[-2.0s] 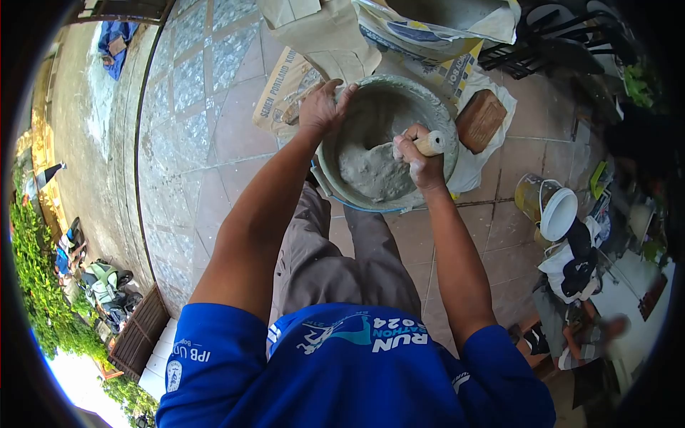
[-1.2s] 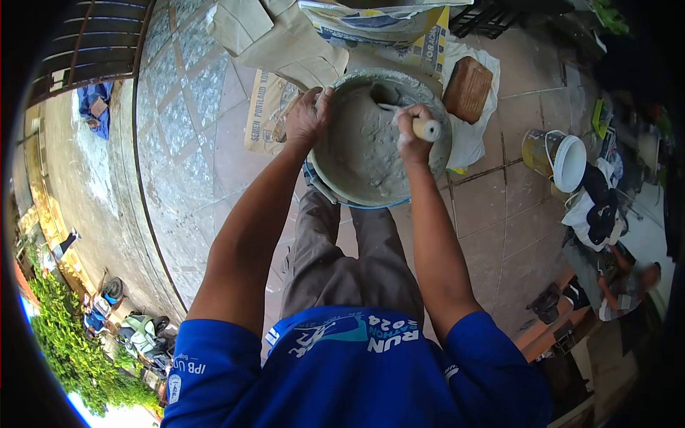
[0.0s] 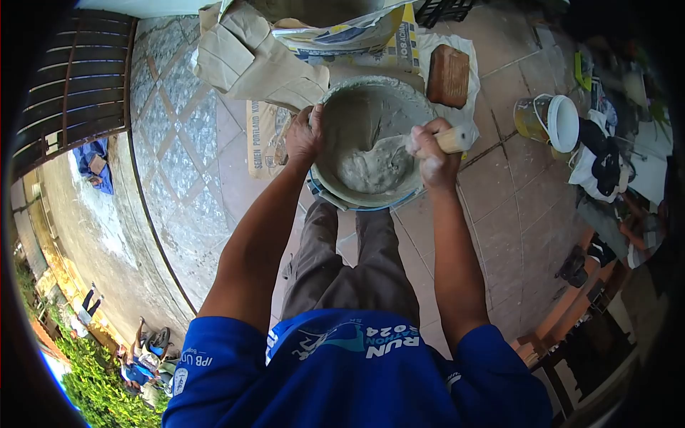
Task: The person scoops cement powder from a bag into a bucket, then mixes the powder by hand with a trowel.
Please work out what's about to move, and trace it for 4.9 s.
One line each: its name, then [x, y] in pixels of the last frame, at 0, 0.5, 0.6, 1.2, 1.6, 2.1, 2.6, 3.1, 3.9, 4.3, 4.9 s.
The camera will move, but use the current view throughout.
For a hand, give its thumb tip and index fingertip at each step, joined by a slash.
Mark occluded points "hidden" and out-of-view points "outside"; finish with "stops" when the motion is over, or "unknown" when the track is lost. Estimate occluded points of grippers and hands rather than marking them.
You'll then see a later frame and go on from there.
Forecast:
cement trowel with wooden handle: [415, 144] [413, 143] [439, 120] [403, 125] [370, 139] [415, 146] [402, 141] [401, 136] [444, 164] [425, 159] [487, 176]
right hand: [419, 130]/[425, 138] [411, 131]/[418, 140] [447, 105]/[450, 118] [400, 121]/[406, 129] [343, 148]/[361, 143] [416, 137]/[418, 147] [409, 132]/[410, 140] [405, 128]/[407, 138] [484, 198]/[485, 179] [452, 184]/[456, 170] [514, 189]/[515, 180]

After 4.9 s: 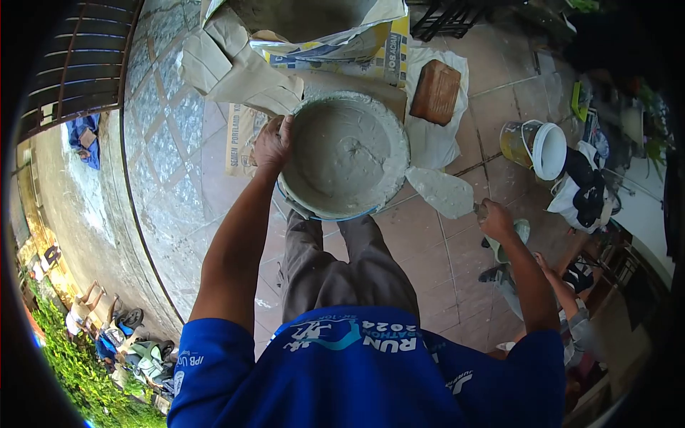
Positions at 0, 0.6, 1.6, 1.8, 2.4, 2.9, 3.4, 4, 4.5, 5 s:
cement trowel with wooden handle: [455, 199] [419, 182] [467, 124] [368, 1] [310, 28] [344, 8] [381, 65] [370, 154] [390, 172] [361, 155]
left hand: [290, 117]/[284, 119] [291, 116]/[286, 119] [291, 119]/[285, 119] [291, 119]/[283, 119] [294, 118]/[284, 116] [290, 118]/[286, 118] [275, 140]/[277, 144] [276, 174]/[284, 177] [284, 133]/[282, 129] [285, 131]/[287, 129]
right hand: [481, 216]/[483, 206] [445, 205]/[451, 213] [481, 172]/[489, 153] [423, 34]/[419, 10] [322, 20]/[331, 17] [361, 10]/[376, 28] [441, 108]/[431, 107] [390, 200]/[393, 179] [421, 226]/[420, 192] [401, 192]/[390, 170]

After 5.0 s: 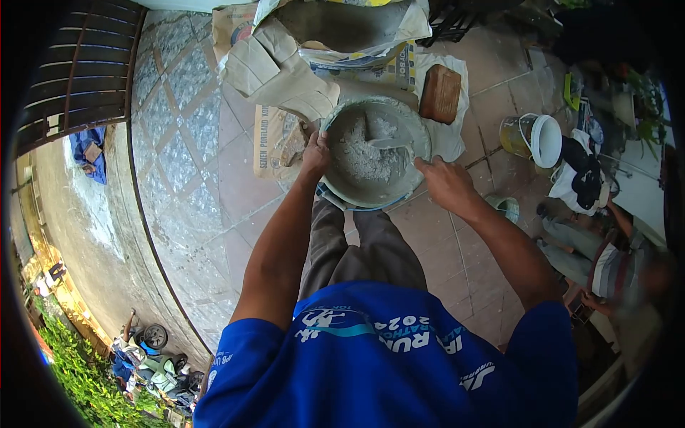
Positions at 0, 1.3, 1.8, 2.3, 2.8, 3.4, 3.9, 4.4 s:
cement trowel with wooden handle: [398, 148] [404, 129] [364, 183] [425, 179] [404, 163] [394, 143] [390, 141] [421, 158]
right hand: [434, 176]/[422, 159] [423, 149]/[426, 146] [375, 180]/[371, 188] [442, 208]/[442, 188] [442, 195]/[434, 178] [420, 168]/[419, 162] [410, 169]/[405, 162] [459, 186]/[457, 167]

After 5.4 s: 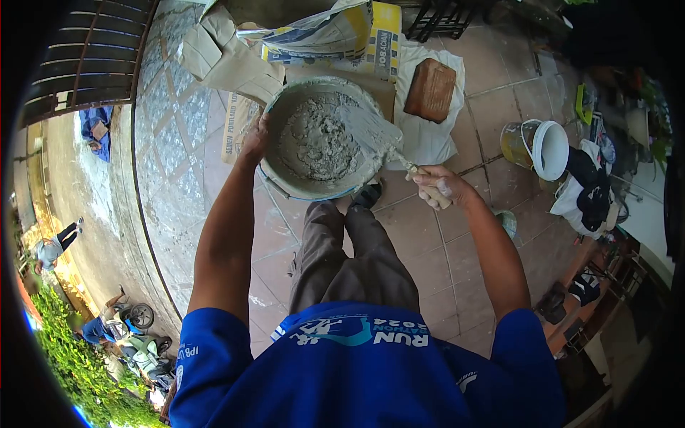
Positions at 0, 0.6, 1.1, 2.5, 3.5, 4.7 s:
cement trowel with wooden handle: [385, 144] [372, 139] [299, 137] [319, 148] [331, 113] [344, 156]
right hand: [417, 177]/[415, 183] [397, 156]/[408, 147] [316, 136]/[308, 145] [361, 165]/[358, 155] [370, 138]/[371, 128] [367, 190]/[369, 182]

